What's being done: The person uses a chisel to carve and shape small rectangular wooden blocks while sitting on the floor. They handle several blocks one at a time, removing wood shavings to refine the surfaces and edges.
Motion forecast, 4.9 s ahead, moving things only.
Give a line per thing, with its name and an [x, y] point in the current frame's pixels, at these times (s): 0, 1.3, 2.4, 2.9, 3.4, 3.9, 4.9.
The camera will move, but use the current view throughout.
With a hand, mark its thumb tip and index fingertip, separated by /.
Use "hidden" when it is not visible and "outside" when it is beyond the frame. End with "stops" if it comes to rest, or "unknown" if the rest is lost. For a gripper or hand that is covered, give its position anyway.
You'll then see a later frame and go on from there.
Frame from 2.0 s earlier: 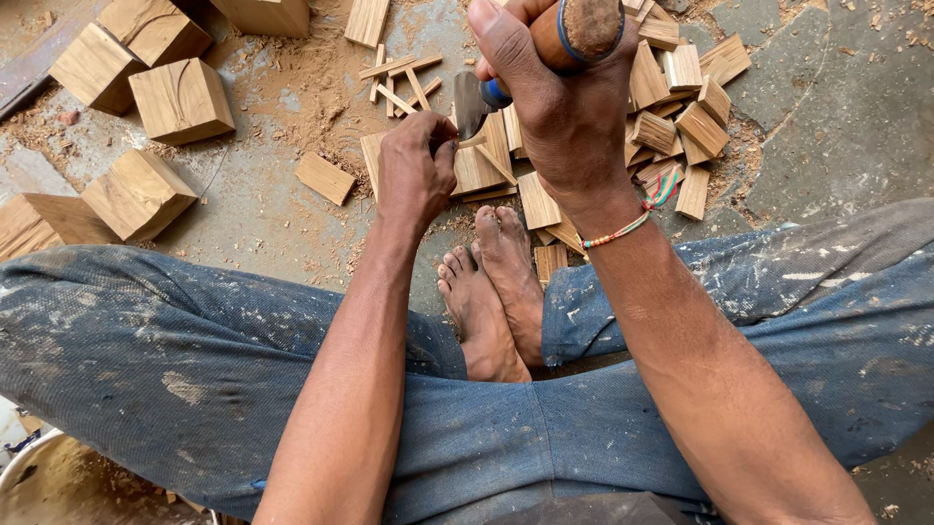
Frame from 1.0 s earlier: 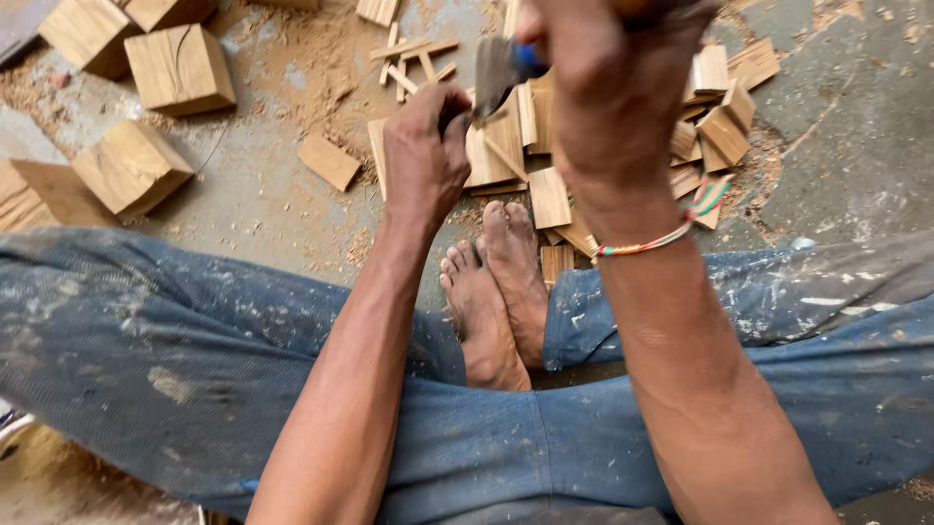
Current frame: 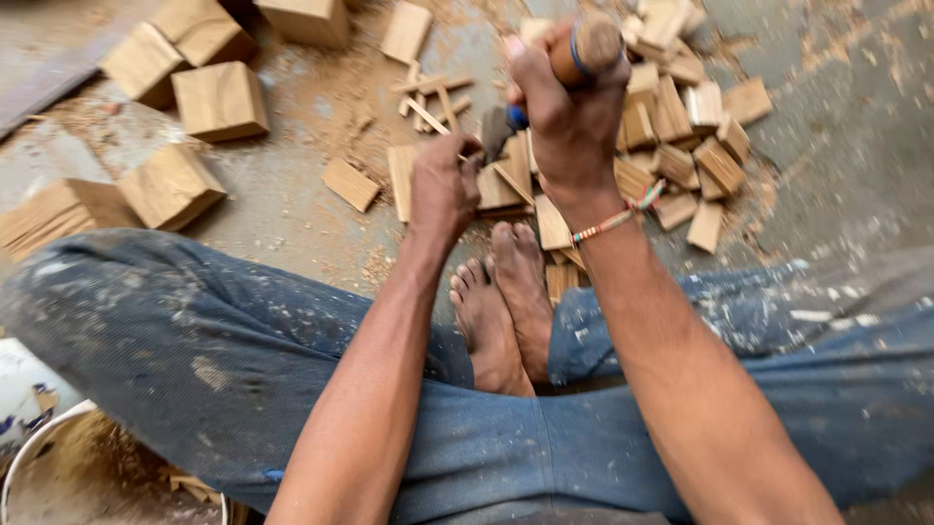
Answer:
wide chisel with wooden handle and blue collar: [522, 111] [779, 258] [760, 259] [755, 251] [752, 253] [741, 252] [730, 256]
small wood piece split into thin sticks: [476, 157] [522, 174] [515, 212] [453, 118] [417, 88] stops
thin wooden tile, split into sticks: hidden hidden hidden hidden hidden [543, 139] [527, 211]
left hand: [473, 146]/[480, 143] [517, 196]/[527, 179] [503, 223]/[494, 235] [454, 145]/[435, 123] [493, 231]/[457, 130] [535, 173]/[534, 130] [537, 222]/[524, 186]
right hand: [517, 42]/[532, 62] [901, 232]/[877, 275] [883, 231]/[857, 275] [880, 209]/[854, 247] [879, 207]/[852, 242] [846, 209]/[830, 239] [828, 209]/[814, 248]

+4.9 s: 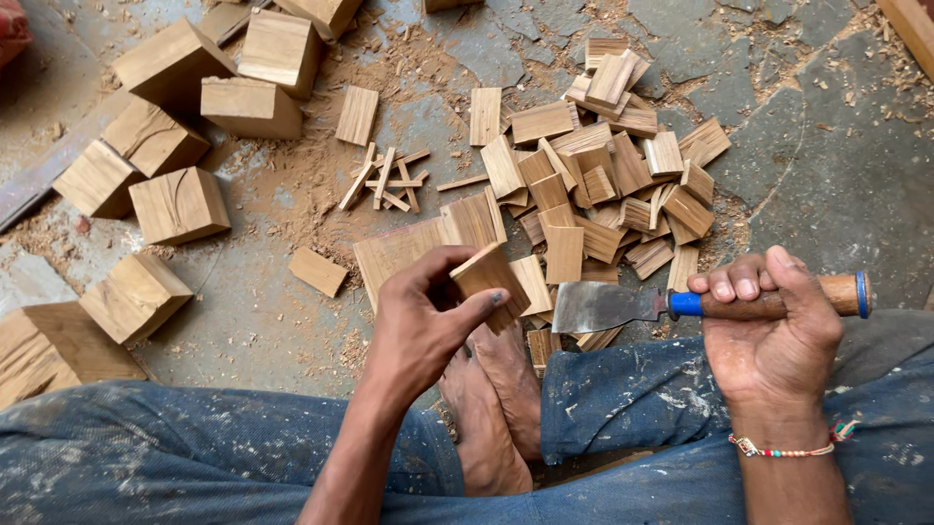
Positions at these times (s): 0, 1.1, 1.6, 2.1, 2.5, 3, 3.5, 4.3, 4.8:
wide chisel with wooden handle and blue collar: [695, 305] [642, 282] [644, 277] [487, 196] [466, 208] [455, 189] [450, 176] [440, 204] [447, 202]
thin wooden tile, split into sticks: [490, 284] [469, 229] [456, 234] [462, 229] [460, 228] [450, 233] [438, 214] [434, 231] [426, 232]
left hand: [501, 296]/[485, 258] [467, 240]/[469, 225] [447, 241]/[454, 224] [449, 235]/[455, 221] [447, 235]/[456, 219] [449, 235]/[453, 223] [441, 219]/[446, 210] [438, 229]/[438, 213] [435, 230]/[434, 214]
right hand: [780, 255]/[773, 293] [688, 230]/[691, 244] [700, 222]/[711, 253] [522, 145]/[547, 173] [477, 154]/[507, 189] [422, 117]/[444, 147] [430, 134]/[453, 148] [410, 161]/[443, 168] [412, 142]/[449, 179]

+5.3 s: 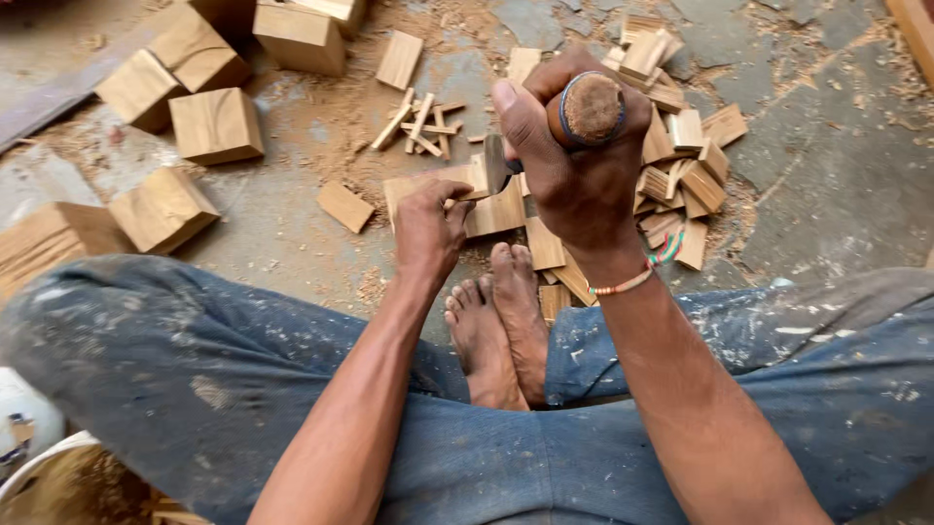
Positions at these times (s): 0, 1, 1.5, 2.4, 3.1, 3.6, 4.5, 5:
wide chisel with wooden handle and blue collar: [525, 146] [513, 159] [531, 154] [578, 149] [571, 147] [522, 146] [512, 142] [526, 170]
thin wooden tile, split into sticks: [464, 200] [476, 201] [476, 196] [493, 213] [481, 190] [475, 191] [476, 199] [453, 194]
left hand: [469, 197]/[474, 186] [471, 203]/[470, 198] [471, 201]/[468, 198] [493, 216]/[494, 208] [475, 195]/[483, 185] [479, 195]/[482, 188] [480, 188]/[487, 183] [455, 196]/[456, 185]
right hand: [507, 96]/[530, 122] [483, 106]/[510, 139] [489, 97]/[509, 120] [617, 72]/[630, 99] [603, 75]/[604, 110] [509, 76]/[522, 100] [490, 86]/[509, 111] [540, 128]/[547, 142]

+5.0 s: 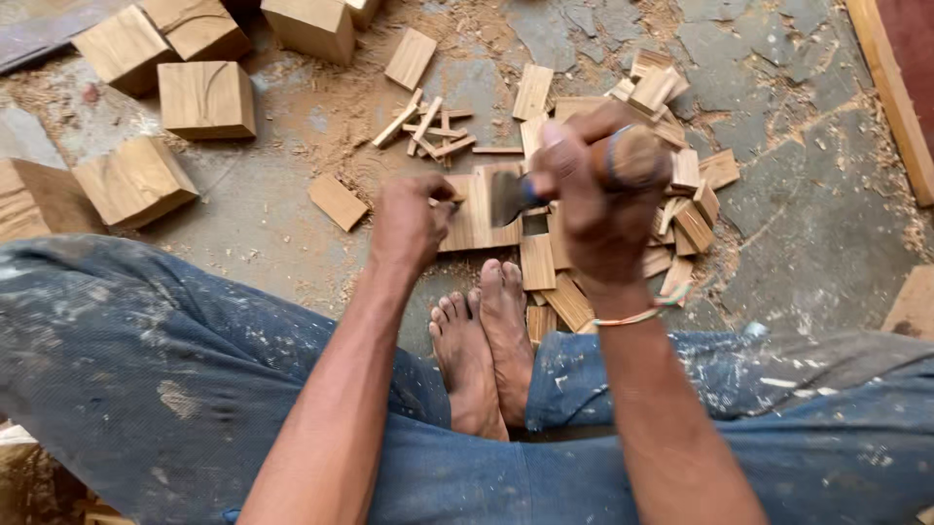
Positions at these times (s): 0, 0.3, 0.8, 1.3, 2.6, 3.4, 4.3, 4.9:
wide chisel with wooden handle and blue collar: [537, 190] [545, 169] [508, 167] [507, 173] [529, 167] [516, 156] [512, 169] [534, 169]
thin wooden tile, split into sticks: [452, 200] [463, 209] [456, 210] [459, 207] [472, 211] [465, 211] [459, 207] [467, 199]
left hand: [454, 203]/[456, 192] [465, 213]/[468, 201] [462, 216]/[467, 203] [463, 213]/[466, 198] [466, 197]/[467, 201] [466, 202]/[470, 201] [464, 209]/[468, 200] [469, 192]/[474, 181]
right hand: [557, 150]/[561, 164] [568, 103]/[583, 135] [501, 102]/[524, 145] [497, 108]/[517, 146] [500, 105]/[517, 138] [486, 115]/[498, 133] [474, 105]/[501, 149] [491, 108]/[511, 143]

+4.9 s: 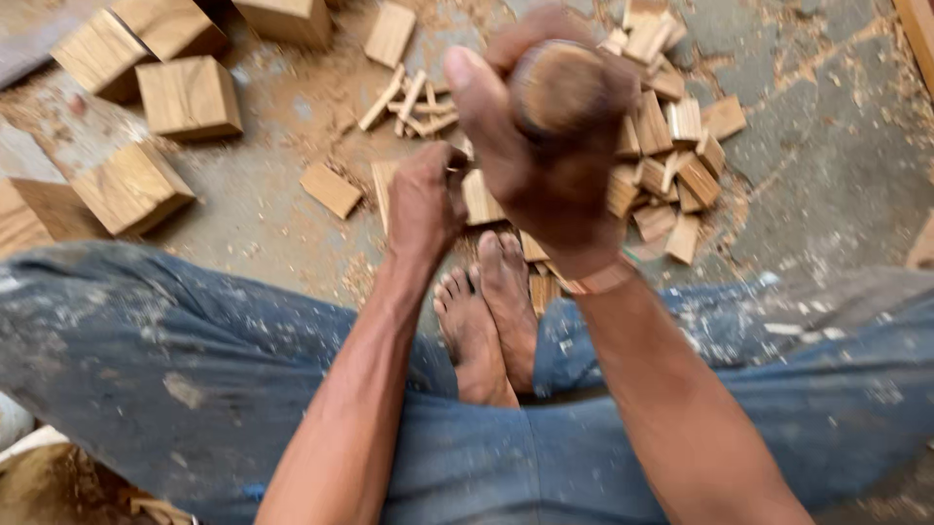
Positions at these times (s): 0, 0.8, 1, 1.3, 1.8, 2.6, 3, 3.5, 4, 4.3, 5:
wide chisel with wooden handle and blue collar: [511, 128] [489, 126] [485, 162] [510, 151] [475, 149] [478, 150] [477, 148] [489, 135] [462, 145] [475, 137] [747, 314]
thin wooden tile, split into sticks: [458, 171] [456, 173] [459, 171] [453, 177] [452, 184] [452, 183] [450, 181] [459, 183] [467, 179] [472, 177] [483, 173]
left hand: [460, 164]/[464, 151] [449, 172]/[456, 165] [450, 171]/[456, 167] [450, 174]/[455, 167] [453, 181]/[457, 174] [449, 180]/[454, 175] [445, 179]/[454, 174] [447, 171]/[454, 177] [453, 174]/[453, 165] [442, 160]/[444, 164] [443, 160]/[439, 133]
right hand: [459, 69]/[485, 103] [450, 67]/[478, 100] [461, 99]/[483, 126] [506, 84]/[523, 116] [455, 70]/[472, 95] [452, 68]/[454, 87] [453, 70]/[453, 76] [462, 64]/[474, 103] [415, 82]/[434, 99] [416, 59]/[446, 100] [847, 274]/[827, 314]

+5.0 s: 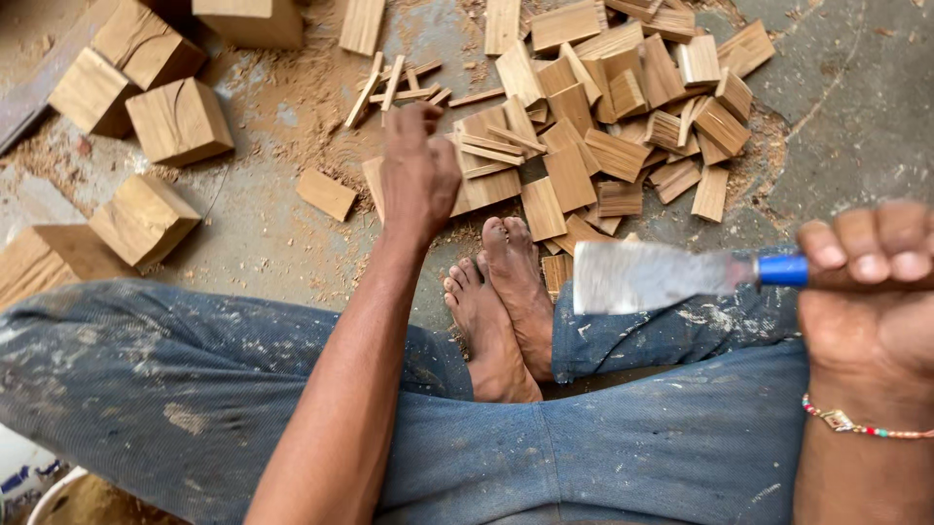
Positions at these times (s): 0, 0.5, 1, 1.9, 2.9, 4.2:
wide chisel with wooden handle and blue collar: [788, 270] [741, 279] [736, 275] [718, 278] [716, 231] [473, 132]
thin wooden tile, split into sticks: [485, 150] [474, 164] [390, 123] [395, 113] stops
thin rectangular wooden tile: [521, 124] [521, 124] [521, 124] [518, 191] [477, 169] [475, 173]
left hand: [441, 143]/[433, 115] [474, 181]/[456, 166] [503, 164]/[471, 77] [516, 205]/[515, 183] [465, 172]/[466, 155] [465, 176]/[472, 165]
right hand: [908, 210]/[886, 259] [876, 238]/[860, 281] [862, 222]/[847, 275] [837, 229]/[826, 277] [834, 189]/[824, 228] [443, 66]/[477, 98]

